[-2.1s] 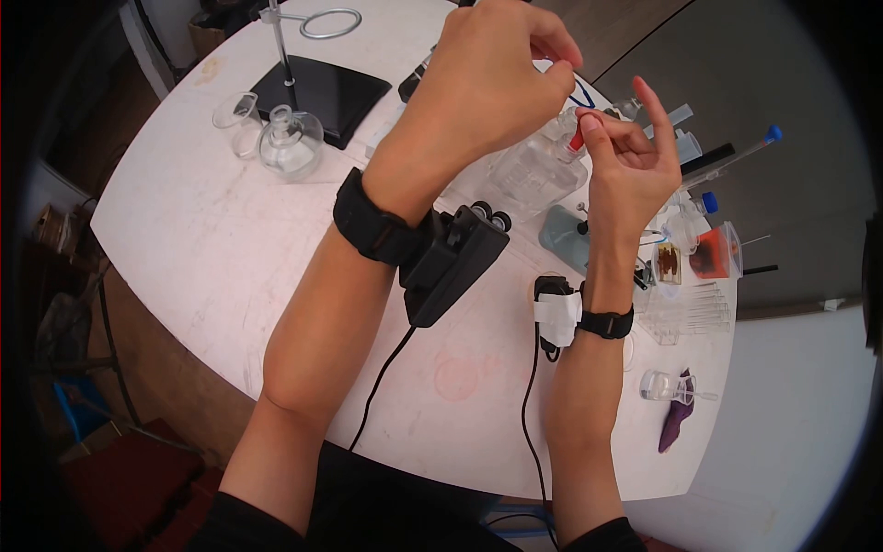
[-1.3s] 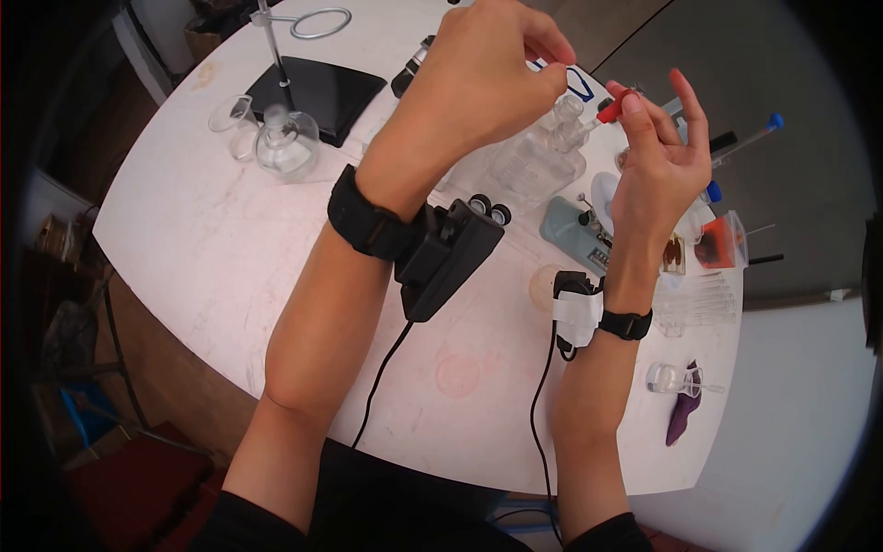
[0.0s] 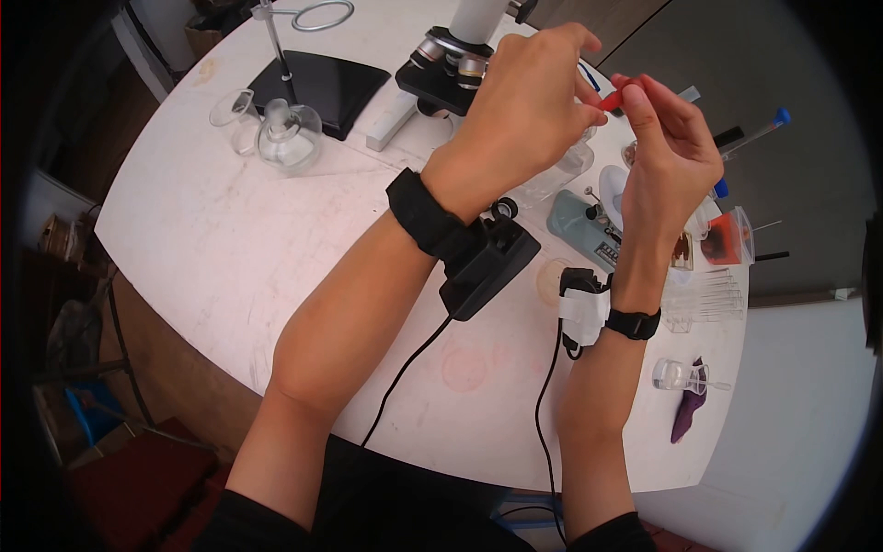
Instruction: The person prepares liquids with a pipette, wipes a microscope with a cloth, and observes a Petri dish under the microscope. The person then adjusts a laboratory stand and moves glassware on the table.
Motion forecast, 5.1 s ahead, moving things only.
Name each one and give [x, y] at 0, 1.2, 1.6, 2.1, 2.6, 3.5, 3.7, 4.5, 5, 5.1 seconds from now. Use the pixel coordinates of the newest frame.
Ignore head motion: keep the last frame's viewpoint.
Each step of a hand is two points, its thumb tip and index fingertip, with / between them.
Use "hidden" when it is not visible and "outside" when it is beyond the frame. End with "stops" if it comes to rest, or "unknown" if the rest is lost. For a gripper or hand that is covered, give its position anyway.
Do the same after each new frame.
glass dropper with red rubber bulb: [607, 103] [606, 108] [611, 110] [621, 108] [652, 114] [730, 138] [777, 209] [780, 337] [771, 316] [769, 312]
left hand: [600, 115]/[593, 60] [603, 100]/[588, 53] [590, 50]/[576, 25] [590, 17]/[583, 4] outside outside/[527, 26] outside/[556, 51] [508, 185]/[479, 233] [497, 197]/[477, 238] [497, 197]/[479, 237]
right hand: [633, 88]/[643, 78] [637, 91]/[649, 79] [642, 91]/[653, 79] [656, 92]/[668, 79] [691, 106]/[704, 93] [775, 163]/[778, 153] [809, 243]/[811, 233] [792, 361]/[793, 356] [787, 338]/[788, 334] [786, 334]/[787, 331]

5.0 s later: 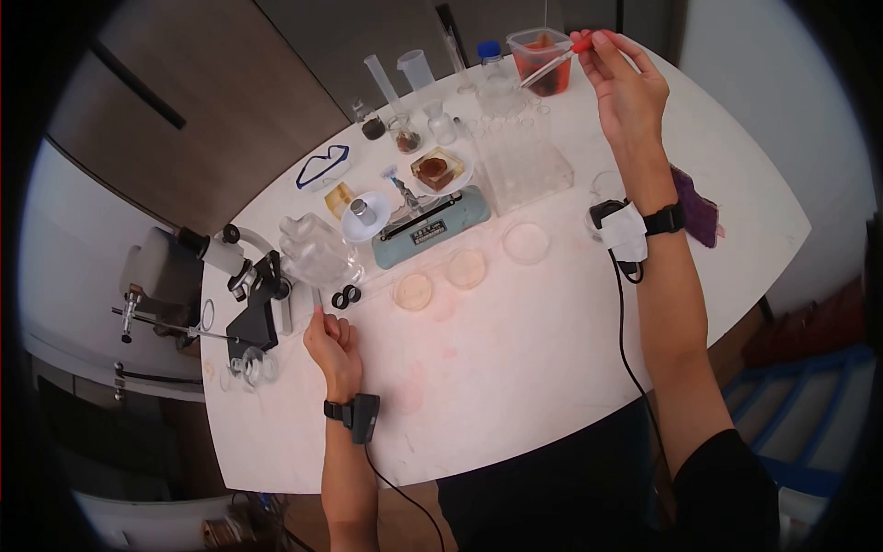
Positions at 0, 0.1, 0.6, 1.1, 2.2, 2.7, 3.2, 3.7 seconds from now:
glass dropper with red rubber bulb: [560, 61] [557, 62] [536, 73] [524, 82] [512, 92] stops
right hand: [600, 40]/[603, 34] [596, 40]/[600, 35] [573, 47]/[571, 37] [554, 48]/[549, 45] [534, 56]/[534, 48] [527, 59]/[528, 49] stops

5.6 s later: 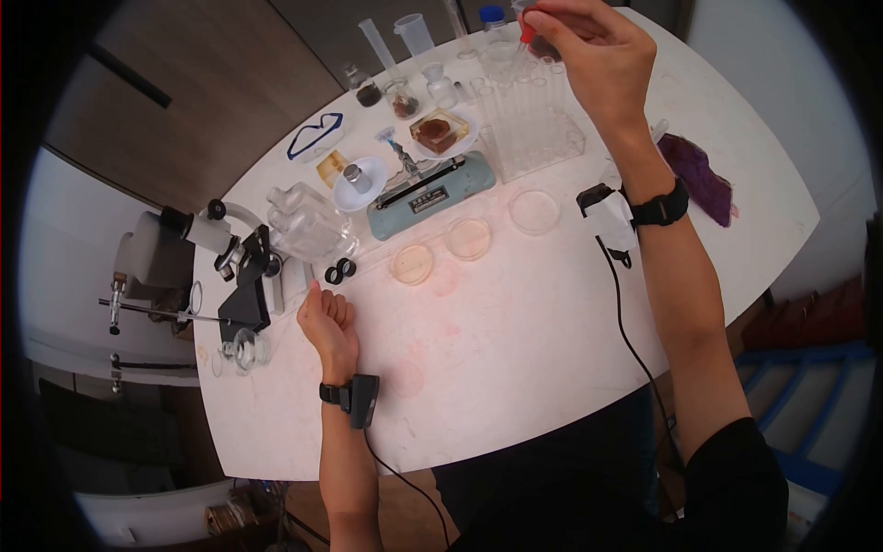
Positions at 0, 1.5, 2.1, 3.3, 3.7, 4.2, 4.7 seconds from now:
glass dropper with red rubber bulb: [521, 52] [272, 139] [630, 115] [594, 169] stops
long clear pipette: hidden hidden [614, 164] [614, 164] [614, 164] [618, 154] [629, 138]
left hand: [313, 281]/[318, 314] [308, 284]/[332, 303] [316, 272]/[331, 296] [317, 273]/[321, 306] stops
right hand: [533, 17]/[536, 8] [343, 17]/[348, 15] [682, 57]/[686, 55] [648, 111]/[647, 104] [643, 103]/[638, 97] [637, 87]/[638, 84] [648, 70]/[650, 68]

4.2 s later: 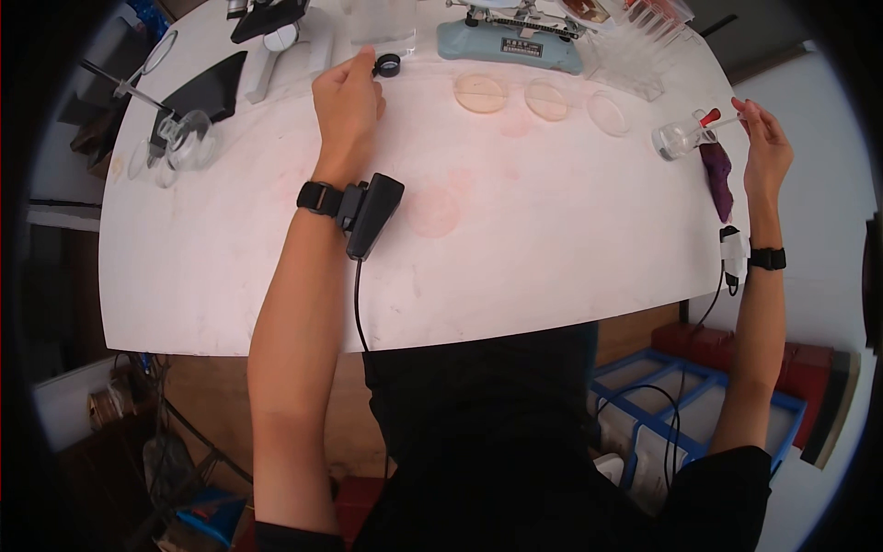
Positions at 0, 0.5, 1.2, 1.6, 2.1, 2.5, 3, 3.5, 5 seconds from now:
long clear pipette: [709, 128] [731, 125] [741, 119] [747, 90] outside outside outside outside outside
right hand: [749, 104]/[742, 101] [766, 103]/[761, 102] [780, 101]/[777, 99] [788, 75]/[783, 72] unknown

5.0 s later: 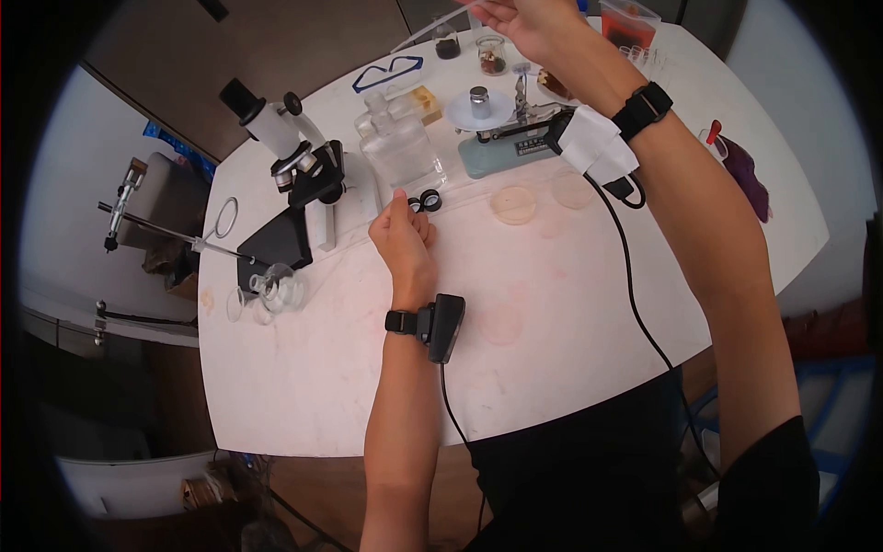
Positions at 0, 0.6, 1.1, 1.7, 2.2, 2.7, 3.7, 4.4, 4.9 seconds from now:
long clear pipette: [436, 25] hidden hidden [668, 42] [667, 48] stops
right hand: outside [675, 12]/[660, 6] [719, 38]/[707, 30] [708, 36]/[693, 29] [702, 37]/[690, 33] [704, 40]/[693, 33] [709, 37]/[701, 33] [712, 25]/[705, 24] [697, 11]/[694, 16]

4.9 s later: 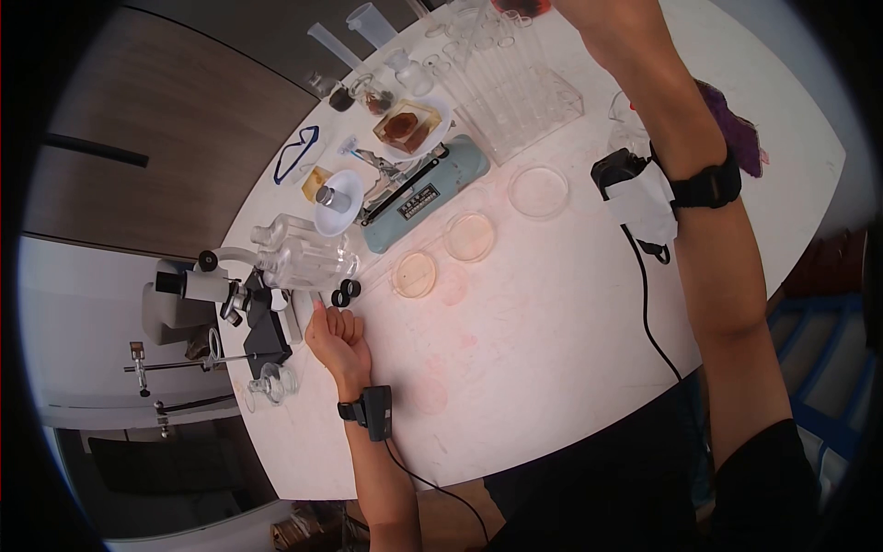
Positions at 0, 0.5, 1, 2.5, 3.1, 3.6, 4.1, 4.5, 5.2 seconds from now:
long clear pipette: [489, 16] [484, 20] [478, 24] hidden outside [464, 60] [598, 68] [623, 121] [617, 150]

